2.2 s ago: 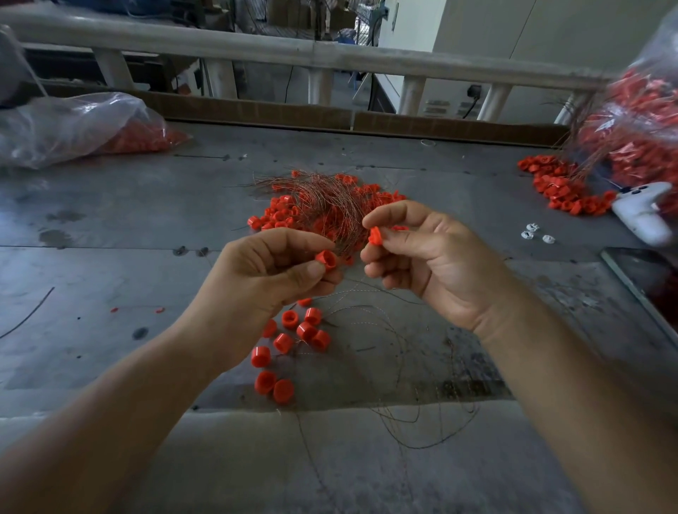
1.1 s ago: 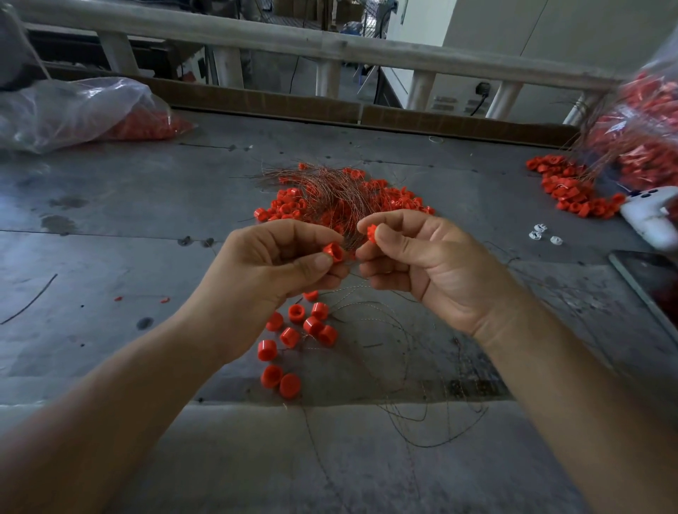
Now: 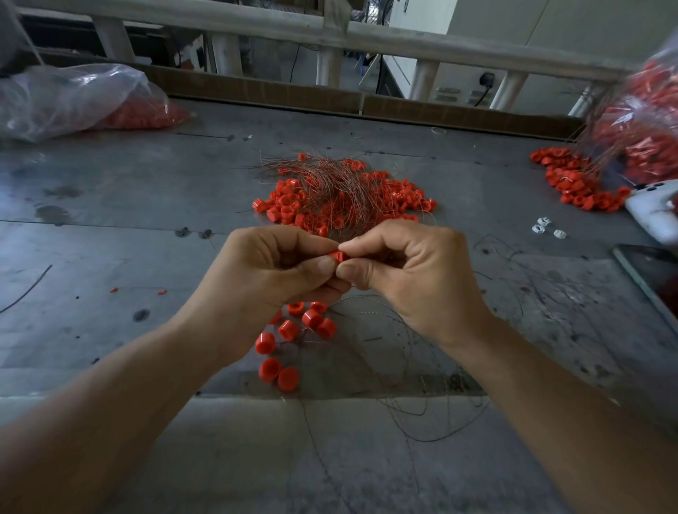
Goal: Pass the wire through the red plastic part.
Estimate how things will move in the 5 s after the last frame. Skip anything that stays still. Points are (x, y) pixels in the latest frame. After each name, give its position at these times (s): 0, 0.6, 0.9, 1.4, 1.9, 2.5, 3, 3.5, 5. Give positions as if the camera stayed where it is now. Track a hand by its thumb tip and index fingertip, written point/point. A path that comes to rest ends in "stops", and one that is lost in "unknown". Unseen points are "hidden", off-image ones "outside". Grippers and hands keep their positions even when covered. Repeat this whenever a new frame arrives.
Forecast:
red plastic cap: (335, 258) (339, 261) (344, 269) (345, 276) (343, 262) (296, 220) (321, 305) (302, 304) (302, 304)
red plastic plug: (341, 258) (344, 261) (349, 269) hidden hidden hidden hidden hidden hidden
thin twisted wire: (392, 323) (404, 329) (407, 345) (409, 370) (410, 361) (407, 340) (432, 355) (429, 352) (426, 345)
left hand: (335, 272)/(354, 263) (336, 280)/(356, 271) (335, 288)/(351, 243) (370, 295)/(360, 208) (360, 295)/(356, 199) (310, 223)/(317, 212) (323, 300)/(332, 291) (260, 221)/(261, 181) (287, 232)/(297, 223)
right hand: (331, 266)/(331, 237) (332, 271)/(338, 238) (331, 280)/(318, 240) (330, 287)/(329, 282) (327, 269)/(323, 250) (356, 242)/(348, 233) (367, 293)/(375, 305) (361, 300)/(374, 303) (446, 206)/(446, 218)

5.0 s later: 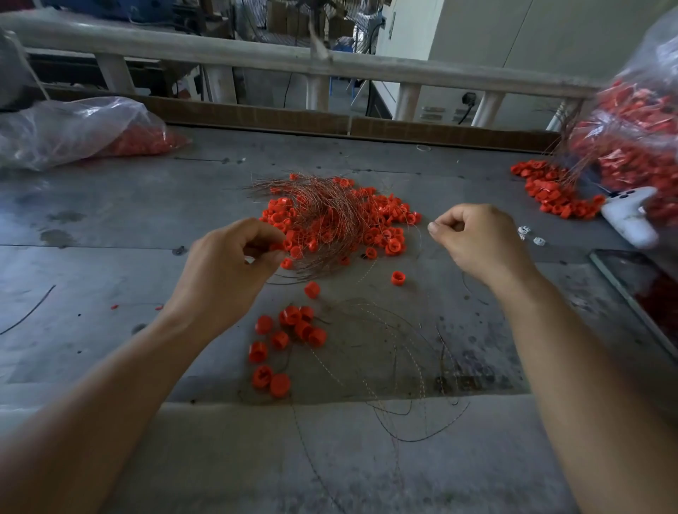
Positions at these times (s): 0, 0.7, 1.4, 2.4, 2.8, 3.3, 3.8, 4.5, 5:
red plastic cap: (275, 246) (286, 247) (291, 251) (294, 253) (297, 256) (326, 280) (326, 276) (316, 263) (318, 258)
thin twisted wire: (422, 238) (423, 224) (435, 223) (390, 221) (385, 226) (330, 270) (336, 253) (348, 270) (345, 278)
left hand: (279, 250)/(287, 241) (290, 255)/(302, 242) (294, 258)/(307, 246) (299, 261)/(311, 247) (302, 265)/(316, 247) (330, 290)/(345, 271) (328, 284)/(343, 268) (344, 282)/(341, 254) (336, 274)/(342, 256)
right hand: (429, 220)/(430, 231) (440, 227)/(415, 200) (441, 221)/(435, 214) (406, 231)/(379, 194) (386, 223)/(379, 207) (336, 258)/(319, 244) (336, 248)/(328, 240) (357, 233)/(349, 214) (337, 248)/(339, 251)

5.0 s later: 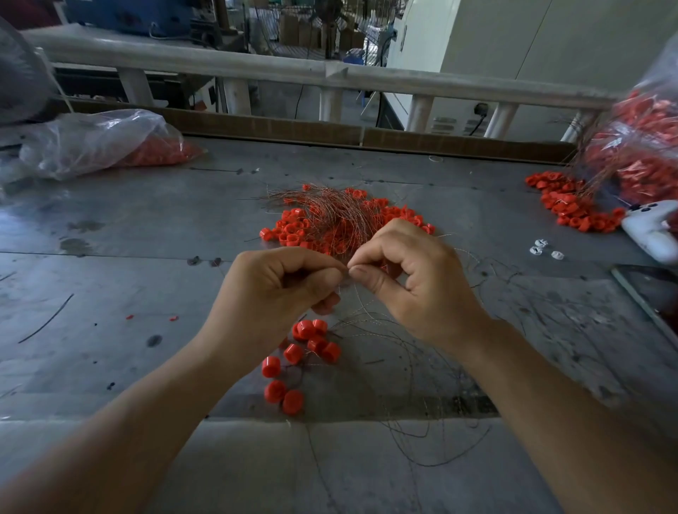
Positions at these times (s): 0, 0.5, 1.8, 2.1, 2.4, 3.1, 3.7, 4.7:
red plastic cap: (330, 271) (332, 266) (337, 261) (338, 261) (338, 263) (336, 264) (291, 226) (320, 254)
thin twisted wire: (356, 291) (355, 291) (355, 293) (355, 294) (354, 296) (358, 306) (340, 269) (365, 283)
left hand: (347, 288)/(354, 269) (340, 291)/(343, 254) (331, 285)/(349, 243) (325, 283)/(350, 240) (323, 282)/(349, 247) (326, 281)/(351, 261) (281, 244)/(297, 217) (313, 266)/(331, 249)
right hand: (348, 260)/(350, 263) (357, 254)/(361, 260) (350, 257)/(351, 264) (353, 257)/(352, 262) (350, 257)/(351, 264) (340, 280)/(346, 258) (393, 253)/(402, 238) (402, 237)/(398, 225)

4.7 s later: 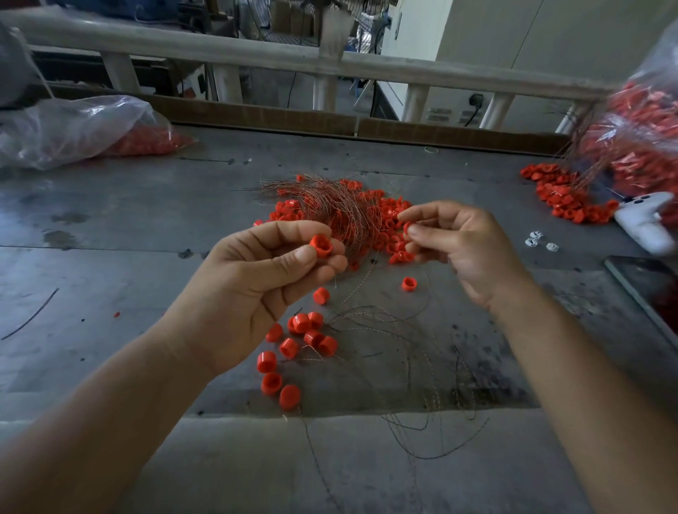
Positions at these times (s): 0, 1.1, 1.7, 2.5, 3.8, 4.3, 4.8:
red plastic cap: (321, 246) (332, 264) (331, 266) (337, 277) (346, 301) (345, 283) (349, 278)
thin twisted wire: (368, 276) (366, 304) (362, 311) (366, 333) (376, 363) (374, 355) (378, 351)
red plastic plug: (408, 228) (365, 247) (343, 264) (342, 277) hidden hidden hidden
left hand: (314, 258)/(333, 240) (323, 280)/(347, 261) (329, 282)/(345, 261) (333, 294)/(353, 278) (360, 320)/(362, 233) (370, 299)/(350, 220) (338, 290)/(346, 225)
right hand: (402, 229)/(399, 216) (371, 248)/(350, 242) (335, 272)/(331, 246) (332, 284)/(333, 253) (329, 313)/(332, 310) (328, 298)/(327, 277) (335, 288)/(325, 246)

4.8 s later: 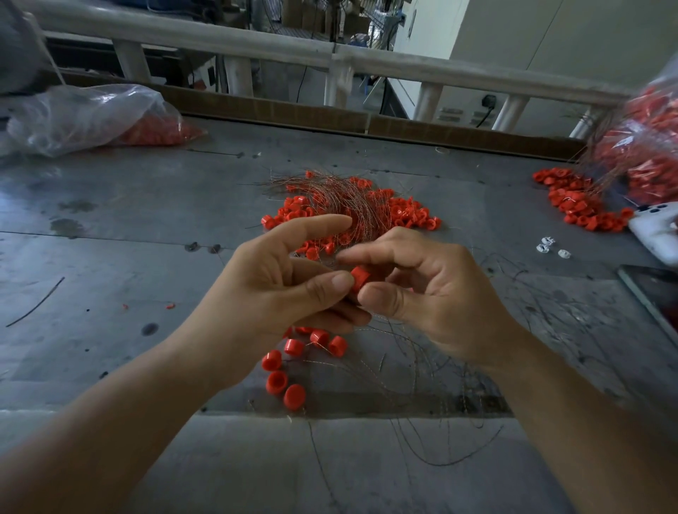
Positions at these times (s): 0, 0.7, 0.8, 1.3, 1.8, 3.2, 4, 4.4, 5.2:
red plastic cap: (359, 279) hidden hidden hidden (325, 320) (307, 336) stops
thin twisted wire: (387, 355) (368, 429) (369, 427) (373, 430) (366, 429) (362, 437) stops
red plastic cap: hidden hidden hidden hidden hidden (296, 260) (296, 260) (294, 262) (313, 256)
thin twisted wire: hidden hidden hidden hidden hidden (391, 273) (383, 281) (359, 294) (409, 252)
left hand: (349, 290)/(358, 223) (384, 305)/(385, 214) (386, 293)/(380, 220) (326, 234)/(345, 240) (343, 331)/(327, 329) (291, 258)/(290, 260) (303, 261)/(303, 247) (303, 261)/(304, 250) (335, 273)/(334, 249)
right hand: (345, 289)/(337, 244) (345, 282)/(342, 299) (336, 279)/(340, 296) (369, 258)/(350, 265) (349, 327)/(352, 323) (411, 225)/(416, 242) (387, 269)/(397, 282) (346, 281)/(362, 283) (405, 225)/(420, 239)

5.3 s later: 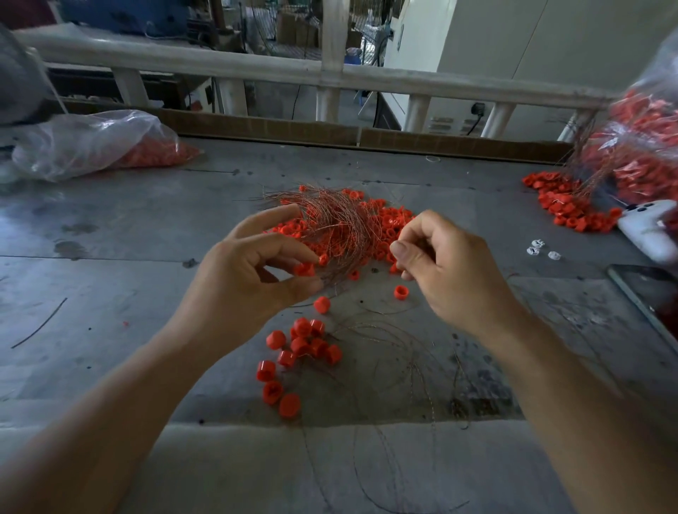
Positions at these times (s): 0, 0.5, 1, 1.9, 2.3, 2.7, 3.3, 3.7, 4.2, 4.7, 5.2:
red plastic cap: (304, 270) (333, 302) (318, 275) (339, 272) (340, 275) (337, 272) (345, 280) (336, 273) stops
thin twisted wire: (390, 265) (358, 272) (353, 267) (356, 277) (356, 278) (356, 284) (377, 310) (374, 311) stops
red plastic plug: hidden hidden hidden hidden hidden hidden hidden (402, 256) (408, 235) (364, 252) (346, 271)
left hand: (325, 288)/(327, 264) (353, 323)/(361, 293) (339, 301)/(334, 274) (330, 292)/(352, 253) (328, 291)/(354, 258) (325, 291)/(352, 252) (334, 301)/(356, 279) (326, 295)/(349, 271) stops
right hand: (385, 240)/(399, 253) (360, 265)/(350, 255) (363, 256)/(361, 250) (354, 273)/(354, 277) (356, 276)/(355, 279) (360, 278)/(344, 275) (360, 272)/(375, 262) (403, 254)/(393, 243) (399, 239)/(408, 235) (369, 263)/(352, 242) (341, 283)/(337, 258)

